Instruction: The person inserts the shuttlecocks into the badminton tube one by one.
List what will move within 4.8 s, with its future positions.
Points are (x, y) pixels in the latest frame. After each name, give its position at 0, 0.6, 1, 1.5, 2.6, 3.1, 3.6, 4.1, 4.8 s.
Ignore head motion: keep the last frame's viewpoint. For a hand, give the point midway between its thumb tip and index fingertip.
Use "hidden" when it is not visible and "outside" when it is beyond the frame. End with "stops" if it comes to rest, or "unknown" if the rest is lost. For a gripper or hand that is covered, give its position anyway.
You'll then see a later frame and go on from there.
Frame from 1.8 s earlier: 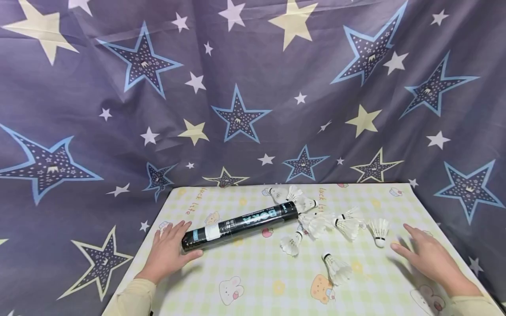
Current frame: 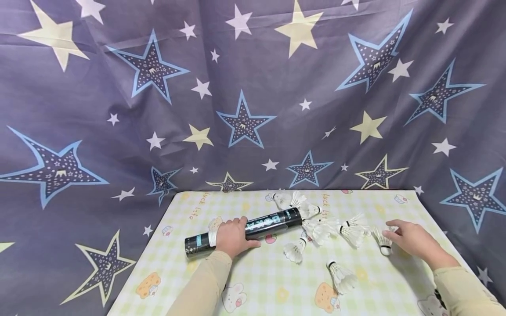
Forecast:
black badminton tube: (244, 232) (243, 232) (243, 230) (243, 231) (239, 234) (241, 233) (247, 232) (236, 235) (236, 240)
white feather shuttlecock: (383, 242) (386, 249) (390, 249) (390, 248) (313, 215) (307, 216) hidden hidden hidden
white feather shuttlecock: (340, 276) (340, 276) (340, 276) (340, 276) (340, 276) (340, 276) (340, 276) (340, 276) (331, 251)
left hand: (247, 232) (246, 232) (246, 230) (246, 231) (241, 236) (243, 235) (248, 235) (239, 236) (239, 241)
right hand: (377, 225) (385, 238) (391, 244) (395, 247) (316, 215) (300, 225) (296, 231) (334, 253) (328, 243)

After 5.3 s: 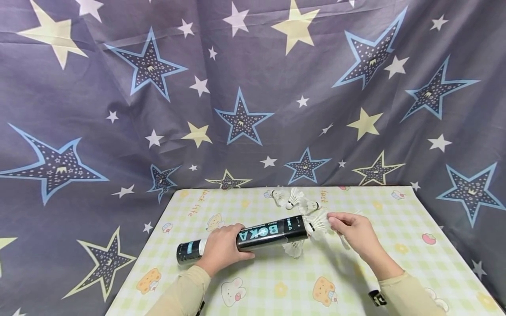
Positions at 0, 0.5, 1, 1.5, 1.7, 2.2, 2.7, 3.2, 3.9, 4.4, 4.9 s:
white feather shuttlecock: (318, 226) (310, 222) (306, 221) (305, 219) hidden hidden hidden hidden hidden hidden hidden
white feather shuttlecock: (346, 232) (346, 232) (346, 232) (346, 232) (346, 232) (346, 232) (348, 232) (342, 223) (336, 222) (332, 225) (325, 228)
right hand: (321, 216) (307, 217) (305, 218) (299, 219) (295, 219) (338, 217) (346, 225) (347, 218) (341, 216) (337, 218) (330, 219)

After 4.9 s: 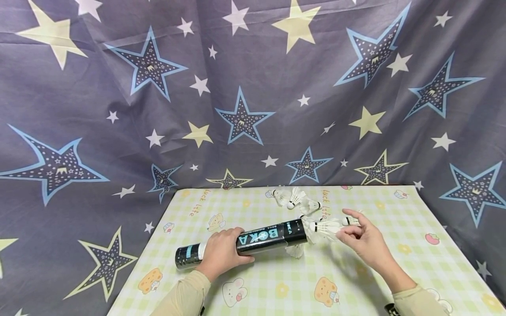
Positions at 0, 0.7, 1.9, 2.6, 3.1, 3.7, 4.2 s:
white feather shuttlecock: (327, 228) (315, 233) (311, 230) hidden hidden hidden hidden
right hand: (332, 219) (313, 224) (306, 230) (302, 232) (328, 223) (368, 213) (361, 210)

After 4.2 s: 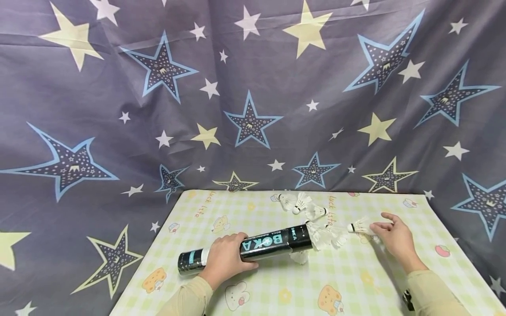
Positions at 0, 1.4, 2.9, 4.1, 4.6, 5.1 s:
white feather shuttlecock: (361, 227) (325, 224) (311, 225) hidden hidden hidden
white feather shuttlecock: hidden hidden hidden (320, 235) (336, 234) (329, 232)
right hand: (368, 217) (335, 212) (315, 221) (319, 233) (342, 230) (339, 220)

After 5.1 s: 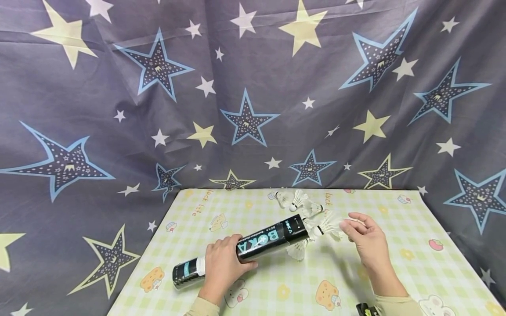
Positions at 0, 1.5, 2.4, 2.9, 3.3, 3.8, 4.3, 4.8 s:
white feather shuttlecock: (326, 228) (313, 227) hidden hidden hidden hidden hidden hidden
white feather shuttlecock: (297, 250) (297, 250) (297, 250) (297, 250) (297, 250) (297, 250) (301, 247) (316, 245)
right hand: (336, 217) (305, 228) (302, 226) (307, 225) (312, 222) (301, 233) (302, 241) (312, 236)

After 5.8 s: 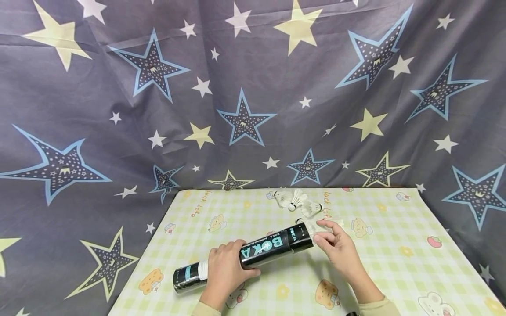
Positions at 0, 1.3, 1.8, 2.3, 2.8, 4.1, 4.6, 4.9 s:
white feather shuttlecock: (336, 223) (336, 223) (336, 223) (336, 223) (333, 226) (340, 218) (327, 224) (317, 228)
right hand: (308, 228) (305, 235) (302, 237) (304, 233) (335, 222) (345, 210) (336, 216) (323, 220)

